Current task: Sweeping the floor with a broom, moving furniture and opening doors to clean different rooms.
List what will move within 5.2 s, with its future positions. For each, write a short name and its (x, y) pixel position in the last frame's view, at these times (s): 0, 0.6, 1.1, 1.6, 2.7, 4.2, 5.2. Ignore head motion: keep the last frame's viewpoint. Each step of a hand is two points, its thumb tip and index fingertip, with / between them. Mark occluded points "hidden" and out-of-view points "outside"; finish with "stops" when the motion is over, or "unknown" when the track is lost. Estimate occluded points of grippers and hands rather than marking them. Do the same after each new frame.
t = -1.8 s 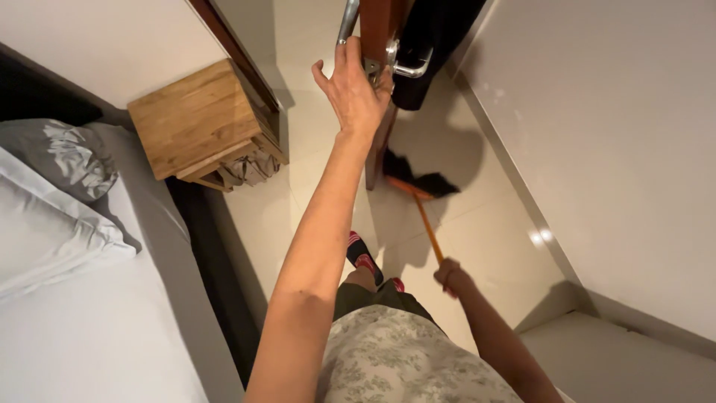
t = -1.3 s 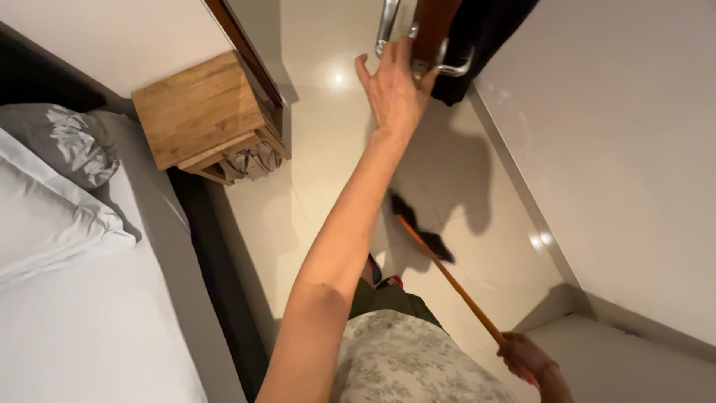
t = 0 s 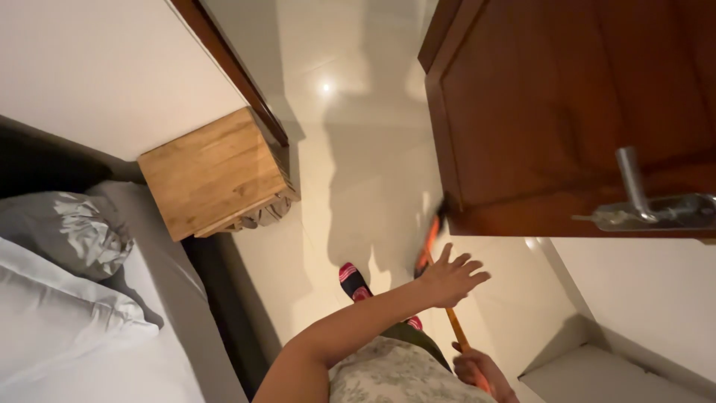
orange broom with black bristles: (443, 293) (384, 161) (440, 183) (422, 113) (417, 60) (346, 39) (332, 14)
left hand: (464, 296)/(488, 274) (409, 237)/(415, 219) (427, 193)/(428, 177) (456, 136)/(453, 128) (420, 39)/(414, 41) (397, 32)/(387, 34) outside
right hand: (460, 347)/(450, 340) (426, 217)/(417, 217) (432, 207)/(432, 212) (469, 166)/(470, 167) (431, 81)/(433, 80) (396, 2)/(394, 13) (394, 7)/(393, 12)

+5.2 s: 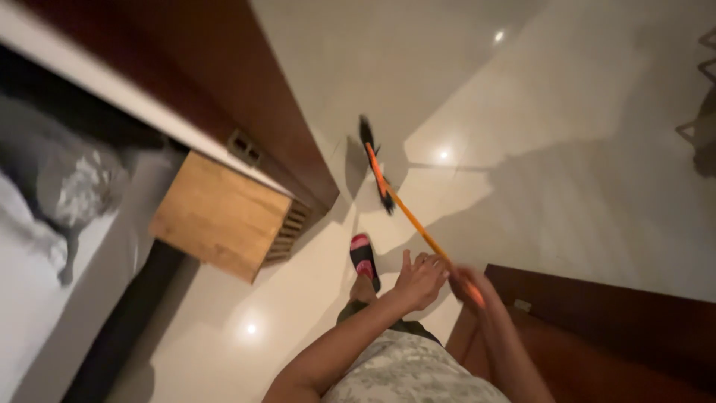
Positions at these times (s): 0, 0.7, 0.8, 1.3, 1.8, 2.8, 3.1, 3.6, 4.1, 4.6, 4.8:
orange broom with black bristles: (407, 213) (429, 197) (402, 175) (480, 201) (439, 159) (461, 134) (425, 89) (589, 139) (503, 106) (635, 120) (683, 157)
left hand: (444, 275)/(443, 264) (422, 217)/(425, 207) (423, 204)/(426, 196) (463, 201)/(463, 195) (477, 169)/(475, 164) (483, 129)/(480, 128) (482, 107)/(480, 107) (532, 117)/(529, 115) (580, 113)/(576, 112) (613, 110)/(607, 111) (627, 106)/(620, 109)
right hand: (456, 265)/(449, 269) (409, 245)/(406, 247) (416, 237)/(412, 239) (503, 269)/(495, 263) (433, 215)/(428, 214) (435, 188)/(432, 183) (469, 133)/(464, 133) (591, 178)/(589, 178) (525, 156)/(523, 157) (641, 163)/(631, 159) (677, 183)/(672, 184)

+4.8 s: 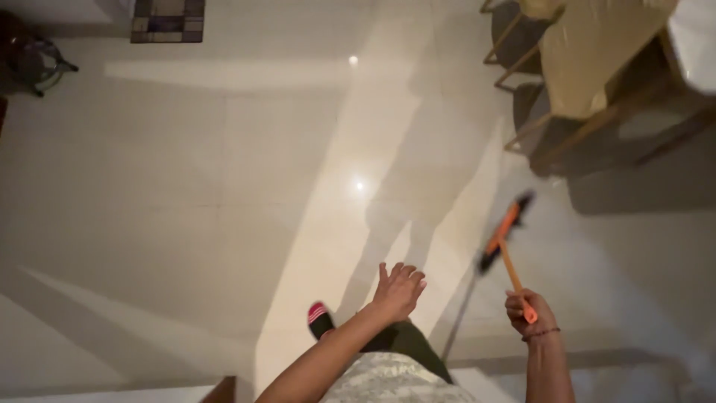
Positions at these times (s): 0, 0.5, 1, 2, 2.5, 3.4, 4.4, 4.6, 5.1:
orange broom with black bristles: (507, 260) (412, 218) (412, 179) (313, 126) (373, 107) (346, 47) outside outside (187, 26)
left hand: (423, 286)/(422, 279) (431, 232)/(426, 227) (437, 200)/(432, 197) (352, 134)/(348, 134) (341, 106)/(334, 107) (308, 53)/(307, 59) (239, 12)/(238, 17) (234, 1)/(234, 8) outside
right hand: (515, 292)/(511, 293) (411, 268)/(408, 269) (482, 200)/(464, 205) (376, 130)/(369, 134) (379, 127)/(384, 127) (369, 65)/(368, 67) outside/(291, 4) (303, 12)/(306, 10) (239, 1)/(234, 2)

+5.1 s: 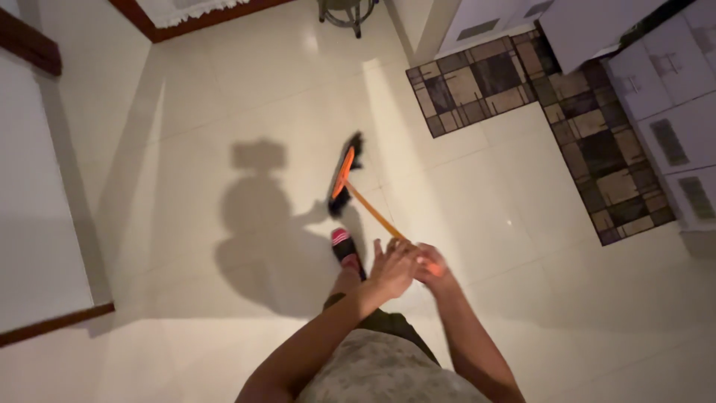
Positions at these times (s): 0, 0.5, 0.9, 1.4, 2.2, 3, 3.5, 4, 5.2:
orange broom with black bristles: (369, 207) (511, 223) (388, 165) (427, 105) (359, 101) (370, 67) (337, 19) (328, 18) (307, 8)
left hand: (413, 261)/(417, 250) (446, 225)/(445, 220) (413, 179)/(411, 174) (417, 136)/(414, 133) (401, 92)/(392, 82) (357, 52)/(354, 49) (349, 25)/(345, 25) (342, 12)/(336, 11) outside
right hand: (420, 256)/(416, 250) (508, 257)/(505, 258) (389, 223)/(393, 220) (492, 137)/(471, 140) (395, 119)/(387, 123) (379, 95)/(376, 100) (393, 30)/(383, 36) (337, 43)/(334, 48) (362, 9)/(357, 13)

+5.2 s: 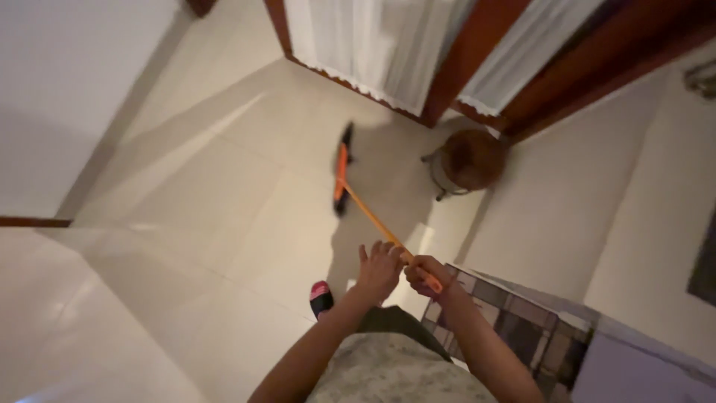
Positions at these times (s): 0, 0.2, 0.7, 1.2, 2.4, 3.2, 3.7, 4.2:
orange broom with black bristles: (369, 214) (378, 217) (409, 184) (404, 145) (409, 137) (476, 144) (404, 137) (475, 145)
left hand: (402, 262)/(402, 251) (424, 262)/(422, 251) (438, 233)/(433, 233) (430, 186)/(431, 188) (430, 183)/(425, 185) (426, 165)/(432, 161) (427, 155)/(430, 153) (426, 152)/(435, 146)
right hand: (410, 262)/(402, 261) (428, 279)/(420, 277) (433, 247)/(441, 253) (423, 201)/(426, 204) (425, 196)/(426, 199) (467, 177)/(461, 179) (434, 198)/(421, 196) (467, 184)/(458, 183)

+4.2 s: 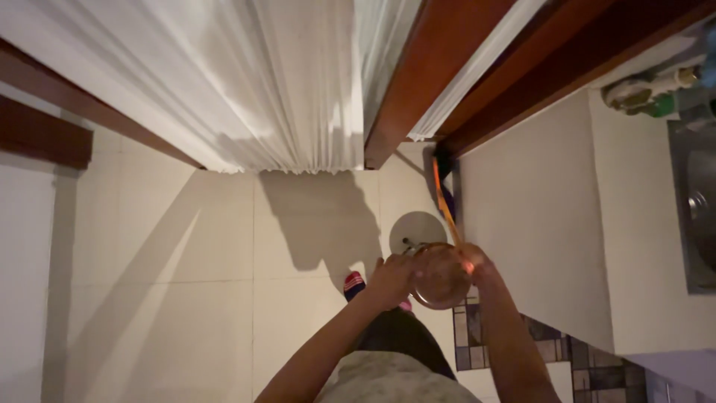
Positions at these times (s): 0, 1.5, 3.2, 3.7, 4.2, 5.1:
orange broom with black bristles: (446, 213) (349, 234) hidden (463, 176) (465, 175) (451, 174)
wood-framed glass door with white curtain: (246, 78) (246, 78) (246, 78) (327, 7) (350, 44) (326, 71)
left hand: (418, 277)/(422, 261) (417, 261)/(408, 240) (518, 32)/outside (477, 20)/outside (467, 43)/(502, 17) (412, 44)/(369, 17)
right hand: (458, 257)/(448, 257) (429, 262)/(430, 266) unknown

